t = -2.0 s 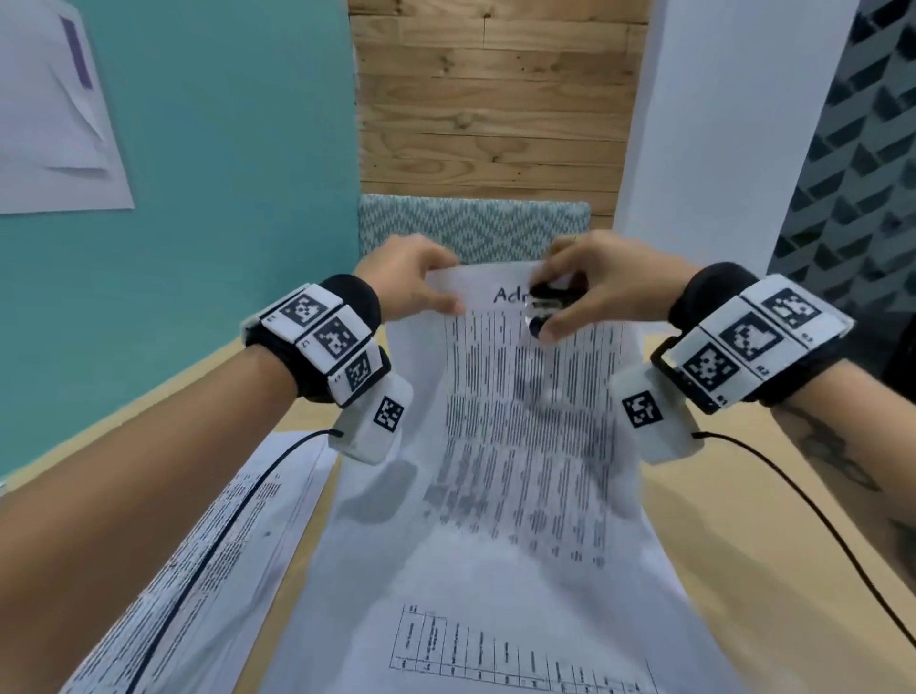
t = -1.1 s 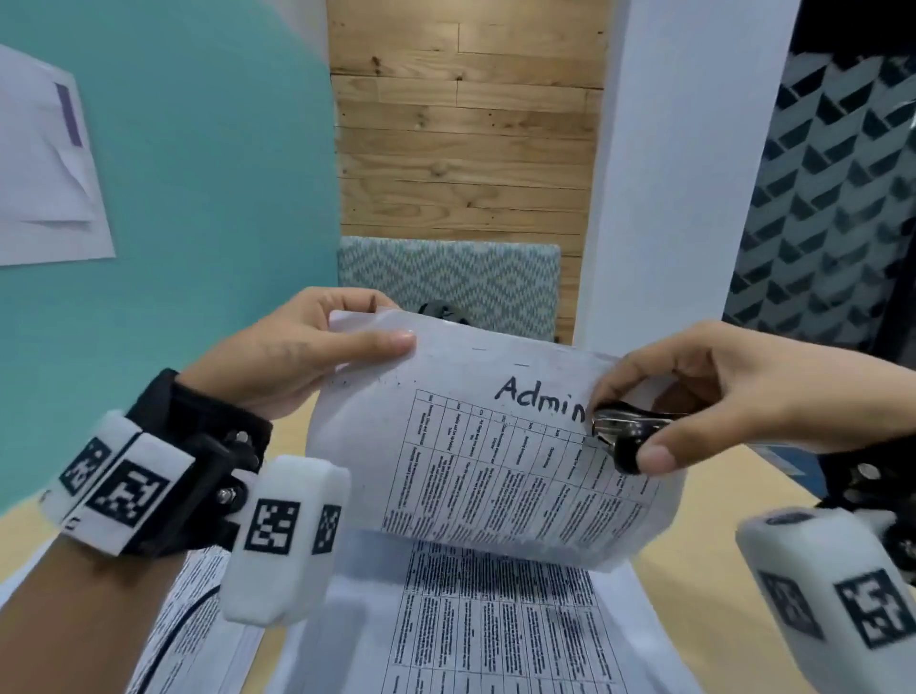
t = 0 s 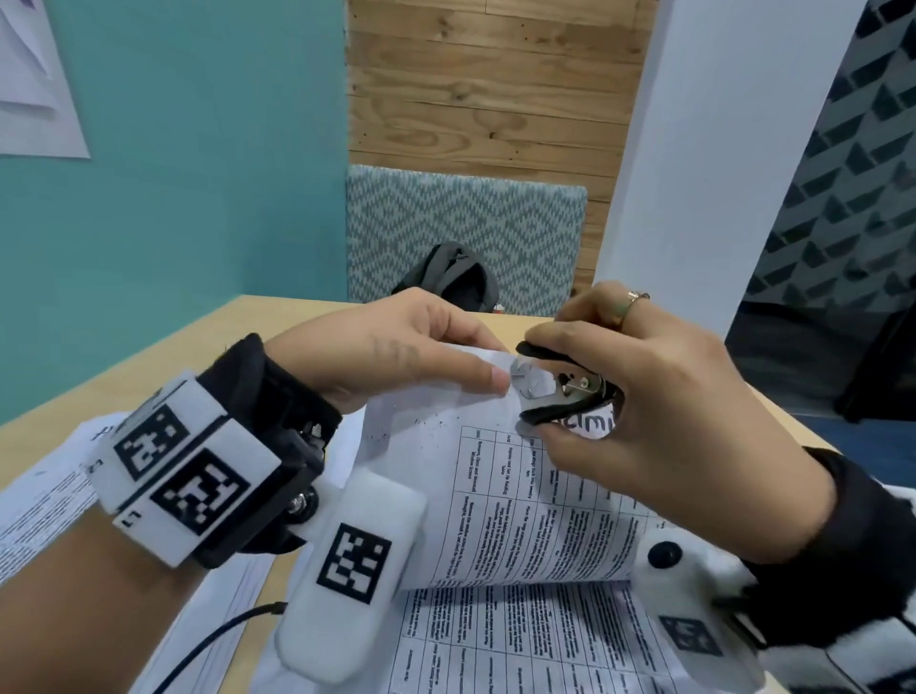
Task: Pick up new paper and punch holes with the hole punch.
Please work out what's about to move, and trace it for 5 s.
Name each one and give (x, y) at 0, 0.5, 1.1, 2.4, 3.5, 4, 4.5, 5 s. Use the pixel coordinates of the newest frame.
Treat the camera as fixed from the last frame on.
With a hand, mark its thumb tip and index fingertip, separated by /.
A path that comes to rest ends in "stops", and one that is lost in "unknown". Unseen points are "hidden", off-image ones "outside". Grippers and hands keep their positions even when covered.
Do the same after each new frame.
small black metal hole punch: (570, 386) (575, 384) (578, 391) (608, 370) (588, 388) (589, 390) (585, 402) (591, 400)
printed paper headed "Admin": (515, 494) (528, 492) (531, 493) (542, 482) (527, 492) stops
left hand: (518, 399)/(520, 389) (522, 385)/(532, 386) (521, 382)/(538, 383) (543, 370)/(539, 375) (527, 378)/(537, 393) (524, 371)/(528, 389) (562, 389)/(548, 403) (554, 391)/(546, 404)
right hand: (532, 430)/(523, 365) (537, 414)/(540, 378) (542, 403)/(555, 390) (553, 407)/(550, 364) (568, 431)/(555, 379) (561, 420)/(566, 386) (556, 423)/(561, 398) (562, 424)/(563, 405)

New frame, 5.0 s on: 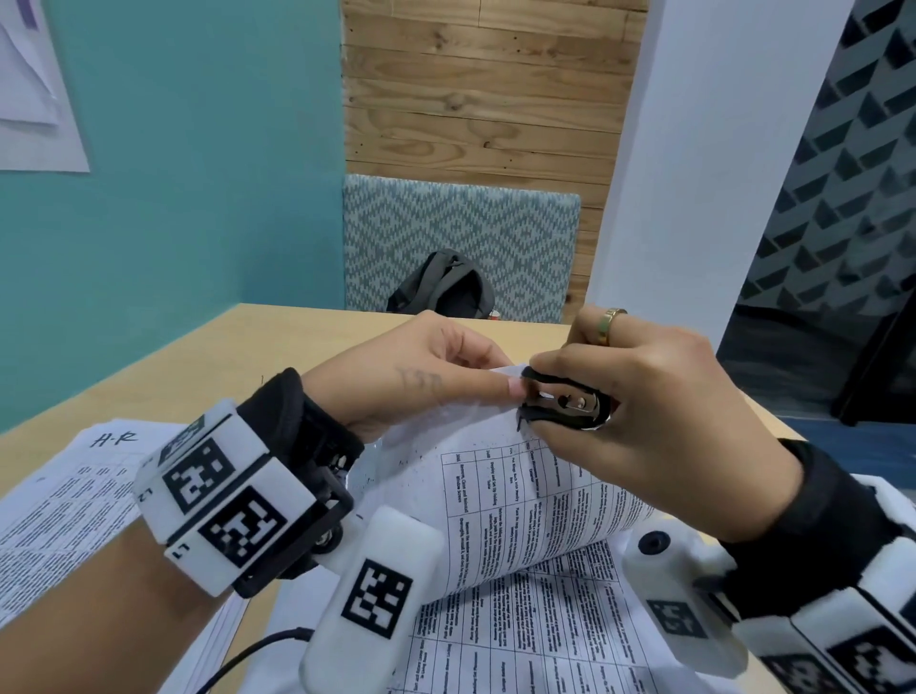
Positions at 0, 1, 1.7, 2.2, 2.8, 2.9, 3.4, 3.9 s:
small black metal hole punch: (567, 402) (596, 368) (614, 389) (681, 420) (688, 349) (711, 316) (707, 294) (566, 484)
printed paper headed "Admin": (512, 494) (527, 480) (518, 473) (520, 455) hidden hidden (317, 115) (113, 559)
left hand: (533, 393)/(526, 406) (554, 391)/(531, 402) (531, 372)/(507, 390) (487, 364)/(487, 357) (412, 366)/(402, 335) (354, 384)/(375, 350) (183, 59)/(142, 87) (49, 489)/outside
right hand: (539, 424)/(541, 407) (557, 403)/(566, 388) (583, 443)/(585, 406) (665, 481)/(627, 428) (757, 412)/(632, 334) (792, 384)/(654, 301) (798, 334)/(670, 274) (543, 484)/(539, 477)

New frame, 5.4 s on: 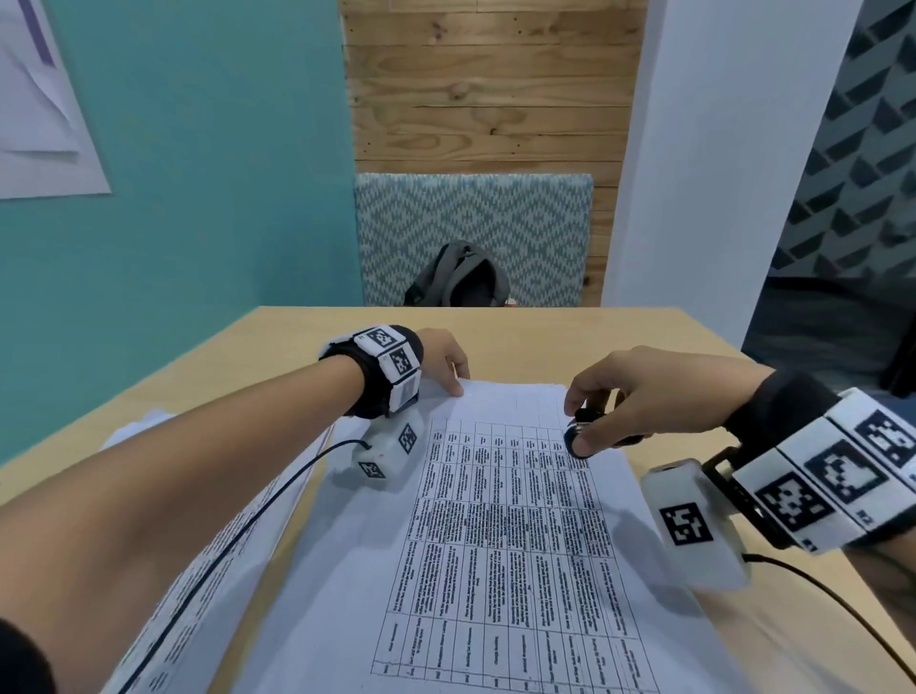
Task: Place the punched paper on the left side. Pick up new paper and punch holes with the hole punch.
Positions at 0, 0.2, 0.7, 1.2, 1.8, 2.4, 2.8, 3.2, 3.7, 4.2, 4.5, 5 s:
small black metal hole punch: (587, 432) (569, 411) (555, 377) (619, 294) (723, 224) (694, 253) (709, 220) (672, 282) (637, 334) (557, 325) (525, 370) (522, 376)
printed table paper without heading: (501, 527) (501, 527) (490, 521) (463, 304) (505, 234) hidden (418, 178) hidden (432, 415) (448, 464) (446, 483) (443, 488)
left hand: (462, 389)/(463, 379) (458, 368)/(446, 360) (449, 356)/(444, 354) (439, 89)/(431, 101) (489, 114)/(440, 114) (368, 190)/(373, 145) (351, 244)/(411, 235) (321, 222)/(353, 190) (429, 344)/(414, 353) (475, 355)/(464, 370) (482, 359)/(481, 373) (491, 364)/(483, 376)
right hand: (559, 443)/(564, 417) (538, 411)/(539, 390) (524, 377)/(527, 379) (581, 293)/(577, 273) (719, 183)/(655, 201) (750, 219)/(618, 263) (722, 188)/(645, 206) (689, 279)/(606, 296) (632, 318)/(579, 337) (526, 381)/(506, 310) (502, 421)/(484, 356) (502, 419)/(487, 371)

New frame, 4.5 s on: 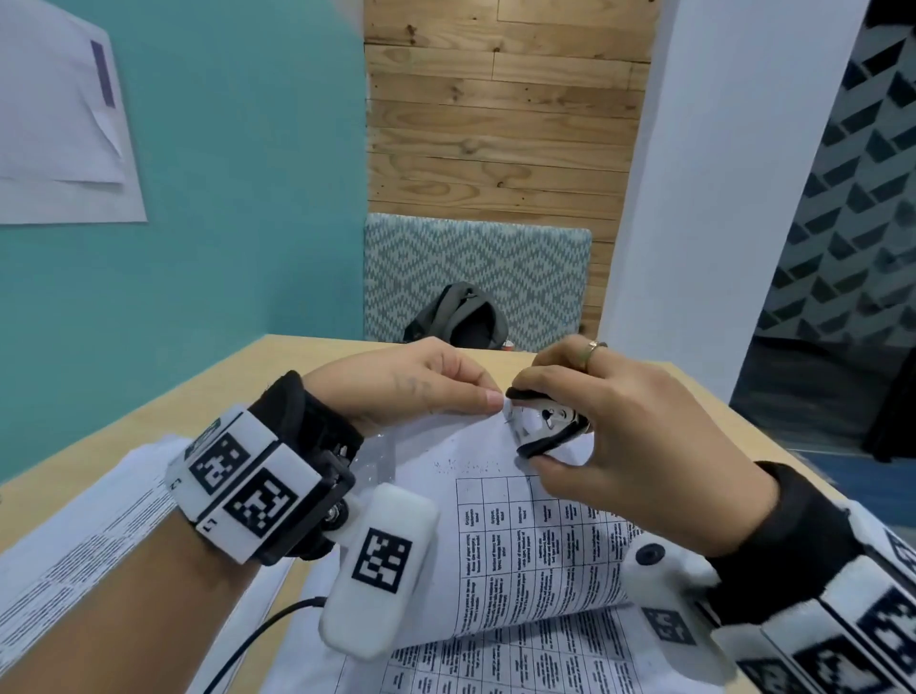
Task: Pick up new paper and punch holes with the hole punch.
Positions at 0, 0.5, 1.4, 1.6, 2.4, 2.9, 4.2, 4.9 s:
small black metal hole punch: (548, 422) (545, 428) (550, 429) (557, 420) (596, 397) (564, 413) (569, 419) (567, 425)
printed table paper without heading: (515, 529) (517, 530) (512, 530) (514, 524) (519, 501) (518, 524) (521, 526) (517, 533)
left hand: (505, 408)/(505, 422) (515, 414)/(509, 426) (511, 438)/(519, 434) (511, 425)/(514, 430) (482, 401)/(475, 411) (502, 421)/(526, 428) (504, 421)/(535, 425) (524, 436)/(530, 436)
right hand: (526, 470)/(510, 407) (527, 468)/(512, 420) (524, 455)/(511, 429) (525, 447)/(513, 418) (556, 433)/(554, 396) (542, 459)/(521, 394) (549, 453)/(527, 400) (542, 450)/(523, 419)

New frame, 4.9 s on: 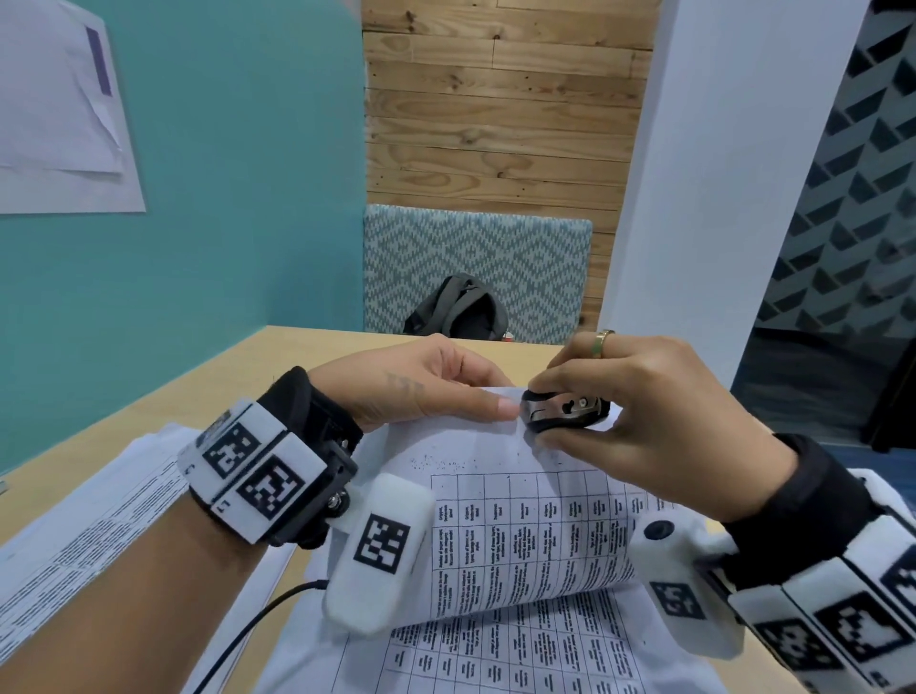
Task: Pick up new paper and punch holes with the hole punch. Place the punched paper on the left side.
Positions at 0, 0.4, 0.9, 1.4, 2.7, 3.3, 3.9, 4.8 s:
small black metal hole punch: (564, 409) (562, 411) (581, 386) (602, 376) (648, 362) (654, 309) (563, 471) (636, 434)
printed table paper without heading: (515, 515) (515, 514) (532, 501) (541, 515) (531, 424) (373, 201) (140, 583) (225, 561)
left hand: (522, 420)/(528, 421) (532, 419)/(530, 423) (532, 400)/(529, 409) (522, 403)/(515, 412) (400, 355)/(420, 321) (251, 62)/(260, 105) (120, 475)/(96, 476) (470, 468)/(472, 431)
right hand: (540, 434)/(521, 404) (534, 441)/(521, 413) (542, 426)/(535, 380) (554, 428)/(559, 378) (716, 404)/(618, 351) (747, 334)/(645, 300) (545, 473)/(527, 473) (609, 433)/(604, 428)

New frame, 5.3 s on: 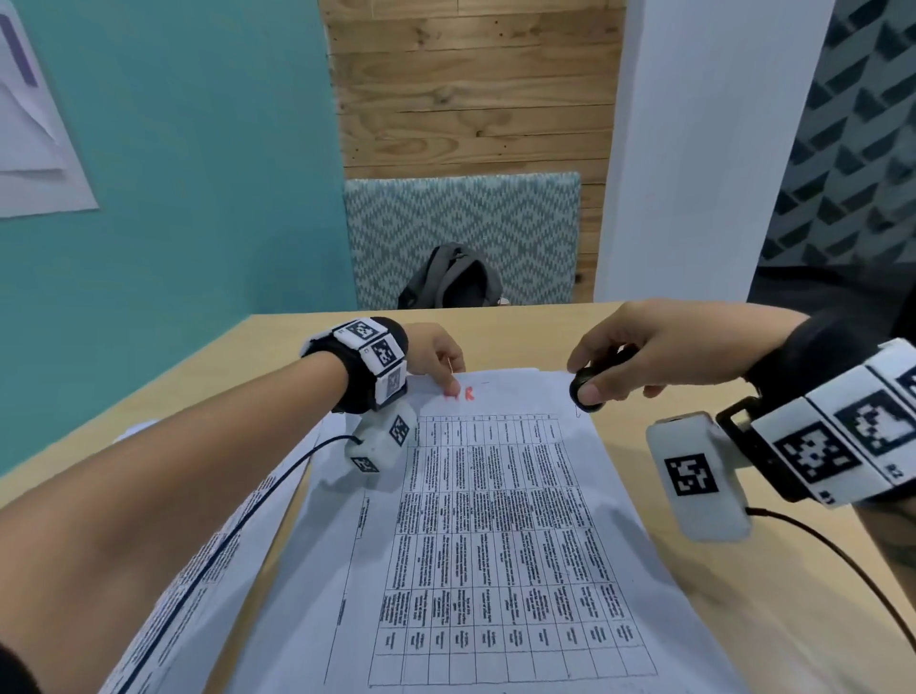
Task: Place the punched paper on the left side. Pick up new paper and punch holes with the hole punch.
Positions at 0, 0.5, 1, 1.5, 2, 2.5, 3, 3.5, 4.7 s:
small black metal hole punch: (595, 384) (555, 308) (628, 175) (651, 247) (627, 265) (609, 293) (490, 285) (523, 366) (507, 377)
printed paper with red "HR" heading: (479, 515) (440, 360) (287, 191) (297, 190) (260, 222) (266, 292) (228, 388) (396, 461) (396, 475)
left hand: (458, 395)/(458, 388) (440, 212)/(443, 207) (432, 44)/(447, 33) (272, 246)/(296, 239) (276, 205)/(361, 223) (383, 241)/(363, 260) (417, 295)/(433, 318) (463, 351)/(481, 367) (476, 402)/(477, 384)
right hand: (568, 391)/(562, 379) (514, 331)/(526, 293) (613, 198)/(592, 142) (798, 253)/(627, 228) (733, 262)/(601, 264) (724, 316)/(598, 278) (452, 361)/(431, 251) (493, 417)/(475, 349) (466, 397)/(469, 380)

